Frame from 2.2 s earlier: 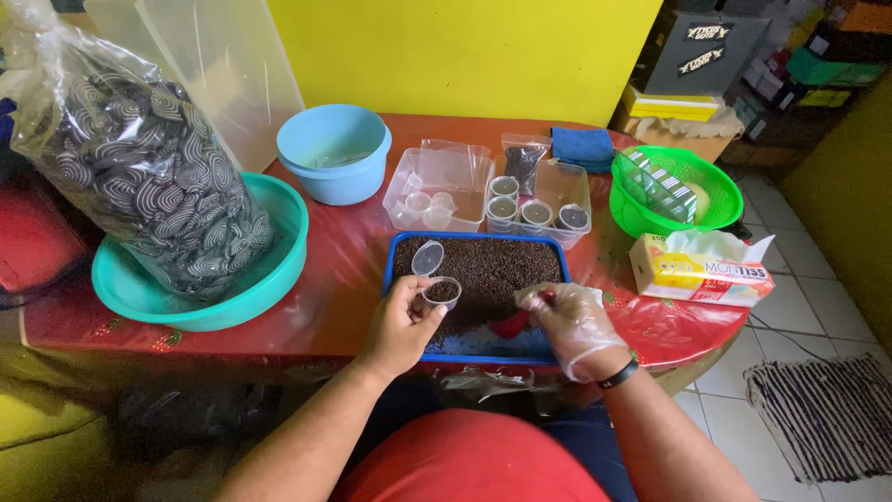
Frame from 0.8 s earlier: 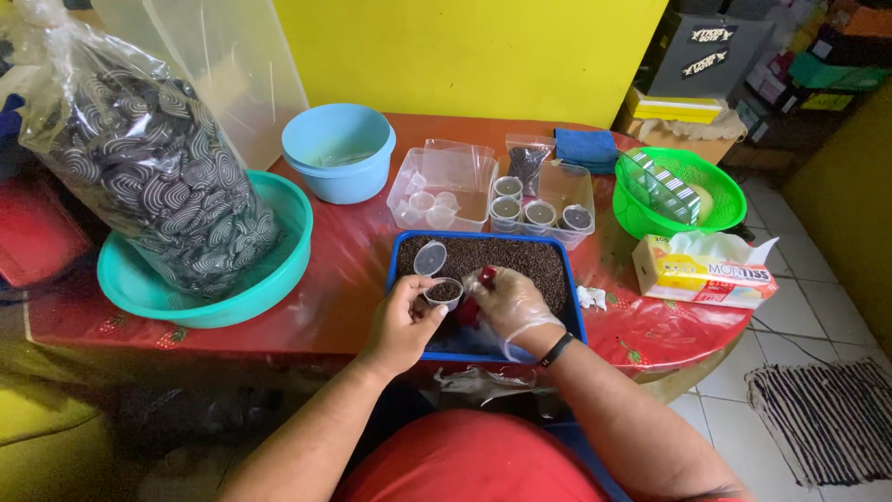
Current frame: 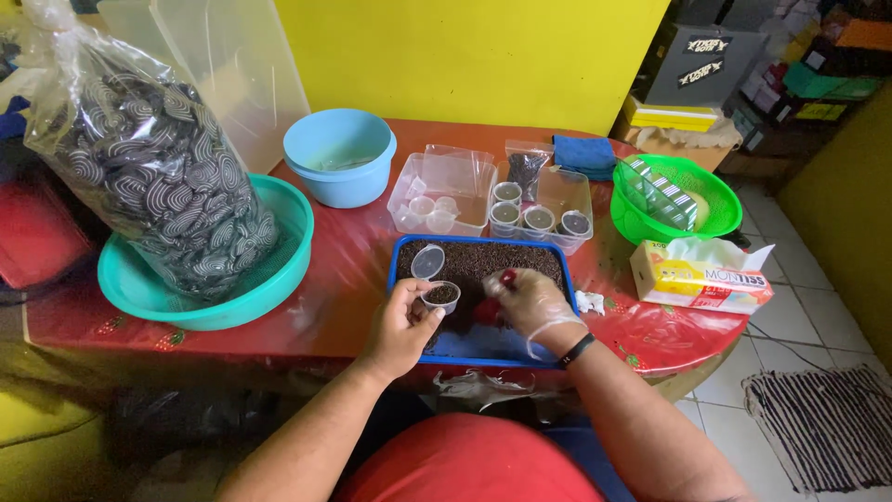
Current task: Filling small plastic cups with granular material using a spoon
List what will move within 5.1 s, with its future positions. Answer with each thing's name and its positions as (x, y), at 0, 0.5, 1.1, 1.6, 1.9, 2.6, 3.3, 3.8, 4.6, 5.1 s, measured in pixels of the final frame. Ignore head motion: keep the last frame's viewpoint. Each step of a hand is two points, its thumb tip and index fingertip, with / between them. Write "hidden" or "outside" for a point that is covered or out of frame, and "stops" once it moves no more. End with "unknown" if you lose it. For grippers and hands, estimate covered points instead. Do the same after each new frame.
small clear plastic cup with hinged lid: (440, 296) (442, 298) (441, 296) (442, 298) (446, 300) (408, 273) (417, 280) (436, 290) (444, 294) (450, 300)
red plastic spoon: (493, 301) (513, 304) (557, 320) (555, 314) (538, 324) (479, 335) (491, 297) (477, 328) (488, 306) (481, 282)
left hand: (441, 311)/(432, 291) (441, 312)/(432, 291) (439, 312)/(432, 291) (442, 314)/(433, 292) (447, 316)/(438, 294) (411, 290)/(398, 270) (419, 294)/(405, 274) (442, 304)/(427, 284) (443, 310)/(431, 286) (450, 318)/(441, 291)
right hand: (492, 283)/(490, 293) (509, 289)/(507, 295) (546, 306)/(550, 313) (554, 302)/(548, 299) (541, 308)/(538, 302) (481, 329)/(478, 323) (502, 281)/(501, 280) (480, 313)/(479, 308) (502, 295)/(498, 294) (503, 286)/(496, 286)

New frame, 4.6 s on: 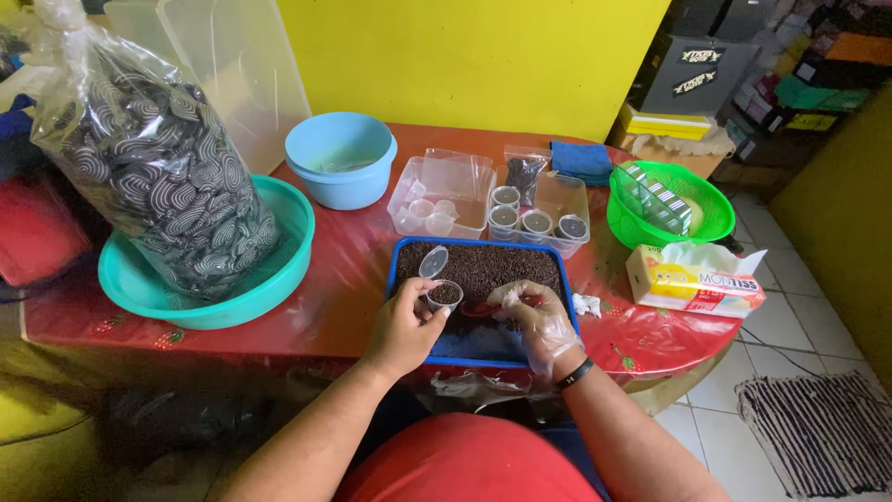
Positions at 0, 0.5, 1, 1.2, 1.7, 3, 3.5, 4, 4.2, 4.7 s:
red plastic spoon: (486, 308) (480, 283) (491, 318) (487, 337) (484, 321) (491, 323) (491, 316) (484, 288) (488, 285) (490, 325)
right hand: (500, 297)/(496, 296) (502, 288)/(495, 288) (521, 296)/(514, 298) (502, 310)/(498, 316) (501, 302)/(490, 302) (510, 290)/(504, 299) (513, 289)/(504, 290) (506, 274)/(495, 270) (514, 292)/(499, 260) (505, 295)/(498, 303)

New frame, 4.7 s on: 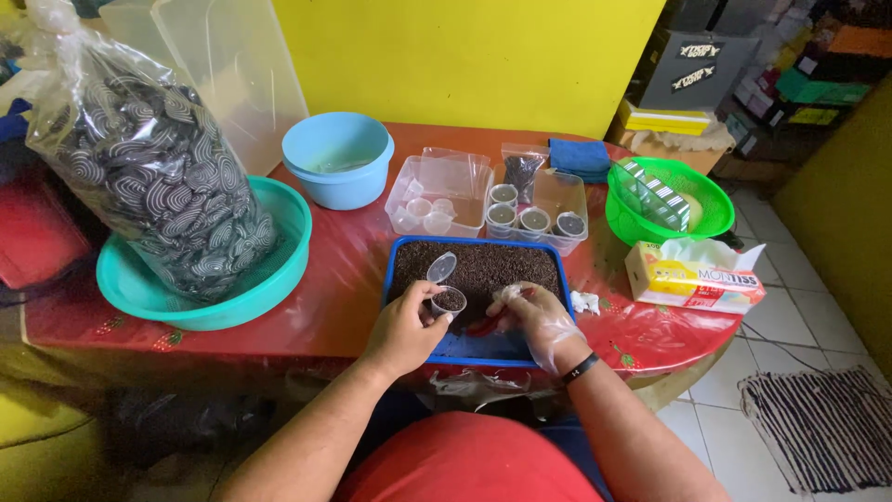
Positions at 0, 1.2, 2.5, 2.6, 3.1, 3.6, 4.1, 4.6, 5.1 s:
red plastic spoon: (488, 323) (478, 286) (477, 319) (481, 314) (471, 288) (489, 313) (484, 329) (472, 320) (483, 309)
right hand: (502, 294)/(495, 301) (505, 266)/(491, 271) (501, 287)/(490, 291) (511, 287)/(497, 290) (502, 274)/(487, 274) (520, 283)/(508, 288) (502, 293)/(495, 300) (493, 295)/(485, 298) (515, 285)/(500, 283)

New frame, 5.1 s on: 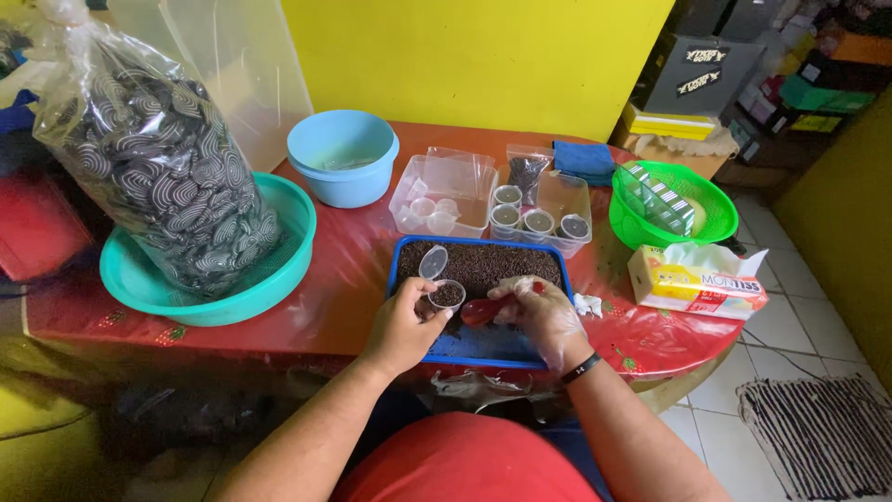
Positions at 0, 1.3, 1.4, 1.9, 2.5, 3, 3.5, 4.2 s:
red plastic spoon: (486, 310) (473, 324) (469, 323) (485, 312) (494, 279) (481, 328) (484, 317) (486, 282)
right hand: (519, 286)/(503, 284) (493, 287)/(487, 300) (492, 289)/(485, 300) (516, 284)/(501, 286) (525, 266)/(511, 260) (496, 289)/(493, 300) (512, 290)/(501, 291) (523, 266)/(499, 270)

